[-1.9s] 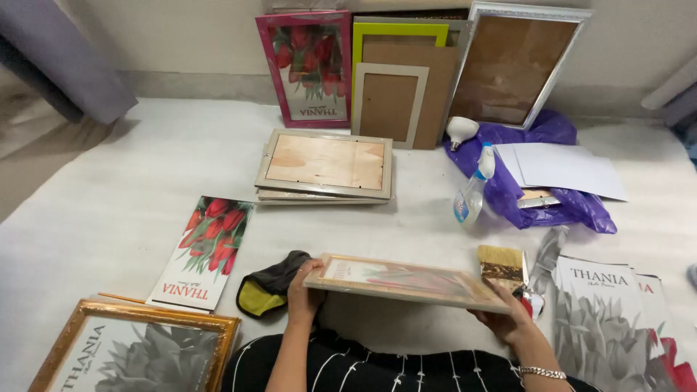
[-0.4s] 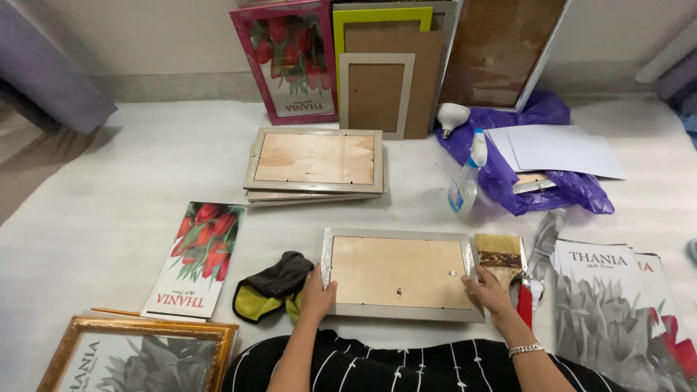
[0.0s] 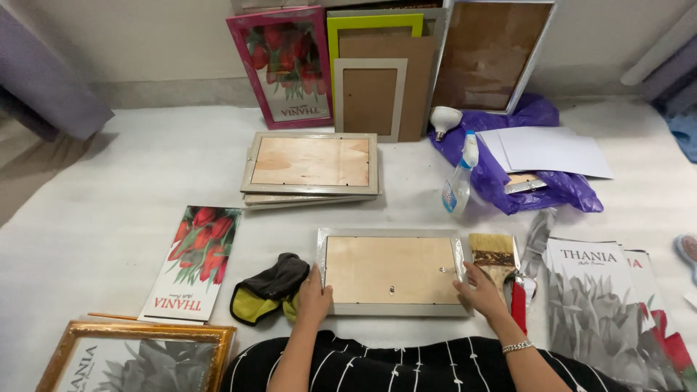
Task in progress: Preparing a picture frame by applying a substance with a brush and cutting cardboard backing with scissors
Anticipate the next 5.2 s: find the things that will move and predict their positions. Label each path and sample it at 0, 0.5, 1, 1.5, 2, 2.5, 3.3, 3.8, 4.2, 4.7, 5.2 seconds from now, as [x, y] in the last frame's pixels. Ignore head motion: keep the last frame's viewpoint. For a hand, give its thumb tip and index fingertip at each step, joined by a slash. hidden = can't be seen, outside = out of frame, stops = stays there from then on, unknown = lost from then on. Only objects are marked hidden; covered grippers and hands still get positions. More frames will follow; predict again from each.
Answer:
wide paintbrush with green-tipped handle: [493, 261] [494, 263] [494, 261] [502, 253] [494, 254] [475, 289] [458, 232] [453, 225] [461, 269] [470, 289] [361, 290]
left hand: [328, 288]/[314, 264] [346, 314]/[318, 273] [334, 316]/[310, 278] [332, 284]/[308, 278] [322, 278]/[298, 270] [324, 288]/[297, 275] [329, 288]/[299, 272] [329, 287]/[298, 272] [330, 286]/[300, 271] [329, 282]/[300, 270] [314, 277]/[299, 271]
right hand: [456, 285]/[465, 264] [472, 291]/[477, 288] [499, 296]/[504, 291] [509, 265]/[541, 247] [494, 250]/[501, 246] [473, 282]/[471, 281] [459, 227]/[459, 224] [453, 223]/[452, 220] [457, 256]/[470, 263] [465, 290]/[464, 283] [369, 301]/[371, 299]

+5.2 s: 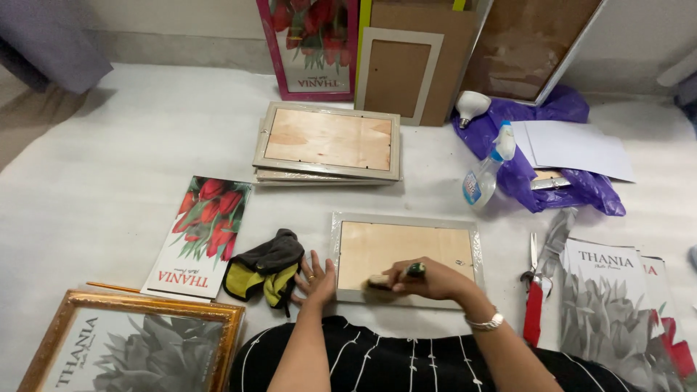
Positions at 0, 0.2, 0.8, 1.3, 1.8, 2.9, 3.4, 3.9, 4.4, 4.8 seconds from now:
wide paintbrush with green-tipped handle: [392, 281] [467, 288] [367, 267] [361, 262] [353, 247] [381, 214] [459, 225] [497, 223] [371, 221] [367, 219]
right hand: [394, 291]/[396, 289] [452, 292]/[459, 284] [361, 251]/[364, 249] [355, 240]/[358, 241] [348, 226]/[350, 232] [380, 217]/[382, 214] [457, 225]/[472, 221] [485, 231]/[498, 199] [368, 223]/[373, 215] [373, 206]/[373, 210]

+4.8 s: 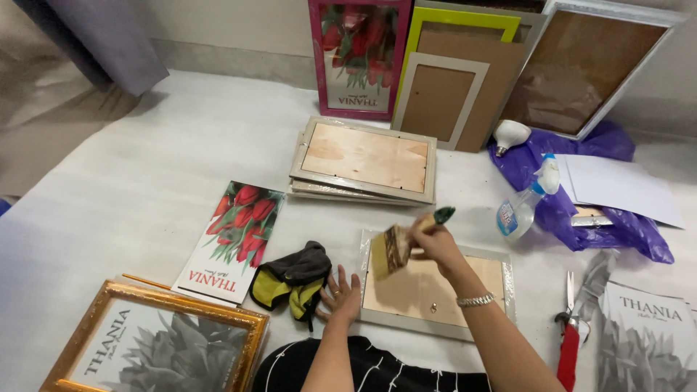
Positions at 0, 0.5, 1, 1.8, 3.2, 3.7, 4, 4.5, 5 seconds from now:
wide paintbrush with green-tipped handle: [402, 244] [405, 227] [401, 245] [559, 337] [388, 247] [507, 279] [513, 287] [377, 264] [549, 307]
right hand: [409, 231]/[408, 235] [410, 222]/[415, 220] [403, 239]/[408, 235] [553, 320]/[564, 331] [378, 236]/[386, 245] [518, 276]/[522, 279] [505, 275]/[508, 281] [375, 255]/[382, 254] [539, 296]/[551, 301]

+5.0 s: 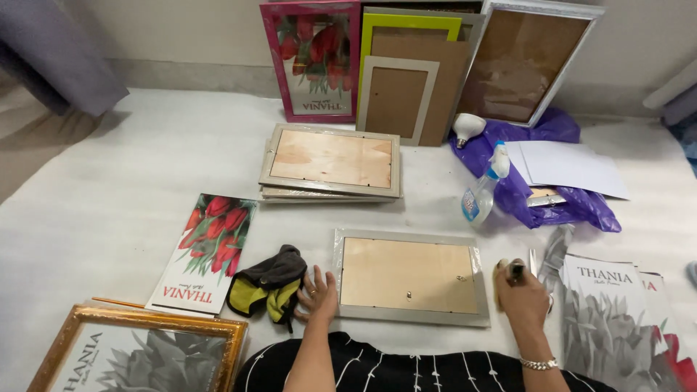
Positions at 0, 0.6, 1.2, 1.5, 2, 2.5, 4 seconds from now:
wide paintbrush with green-tipped handle: [505, 279] [343, 275] [498, 292] [372, 298] [412, 303] [435, 296] [347, 240]
left hand: [328, 273]/[315, 267] [322, 271]/[315, 265] [328, 272]/[316, 267] [324, 273]/[315, 268] [327, 273]/[315, 267] [329, 272]/[317, 268] [355, 289]/[314, 268]
right hand: [496, 270]/[508, 274] [346, 267]/[351, 265] [492, 283]/[499, 289] [368, 292]/[374, 302] [415, 297]/[420, 299] [427, 287]/[433, 292] [352, 231]/[356, 234]

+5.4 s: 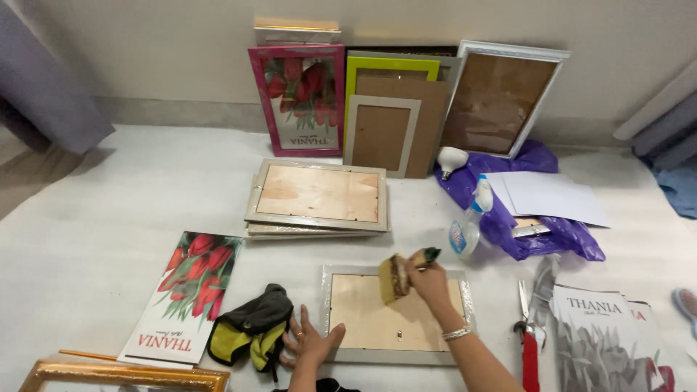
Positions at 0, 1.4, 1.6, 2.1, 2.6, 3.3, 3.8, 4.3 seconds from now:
wide paintbrush with green-tipped handle: [402, 274] [498, 307] [497, 314] stops
red utility knife: [530, 359] [530, 359] [530, 359] [522, 353] [522, 350] [466, 348] [464, 347] [464, 355]
left hand: [344, 325]/[302, 308] [337, 325]/[299, 303] [337, 336]/[306, 307] [331, 355]/[314, 323] [332, 351]/[318, 329] [330, 347]/[318, 330] [335, 350]/[323, 332] [395, 376]/[395, 352]
right hand: [407, 265]/[410, 269] [507, 337]/[494, 322] [519, 332]/[518, 322] [522, 364]/[532, 355] [533, 330]/[520, 326] [464, 340]/[454, 338] [472, 351]/[469, 347] [465, 358]/[465, 353]

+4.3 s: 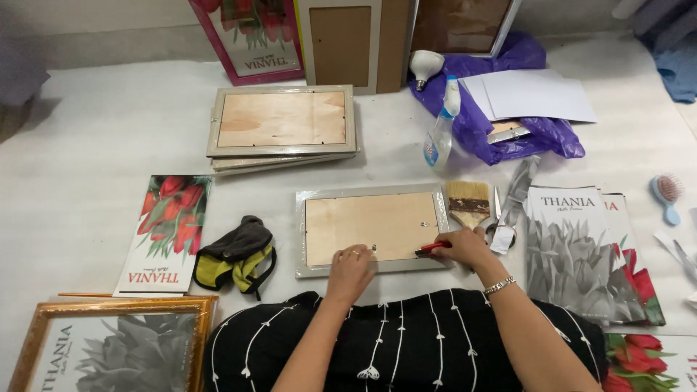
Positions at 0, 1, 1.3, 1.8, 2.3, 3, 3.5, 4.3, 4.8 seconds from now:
red utility knife: [436, 248] [423, 256] [371, 255] [344, 252] [347, 249] [376, 264] [329, 241] [336, 217] [341, 202]
left hand: [371, 273]/[370, 253] [395, 277]/[403, 258] [333, 274]/[332, 257] [337, 271]/[334, 253] [338, 269]/[336, 253] [336, 267]/[335, 257] [312, 246]/[303, 227] [317, 243]/[299, 232] [326, 242]/[308, 221]
right hand: [435, 251]/[437, 247] [431, 253]/[431, 255] [376, 258]/[379, 253] [352, 253]/[350, 247] [357, 250]/[356, 243] [350, 261]/[352, 261] [324, 237]/[329, 238] [297, 222]/[305, 228] [344, 213]/[344, 198]

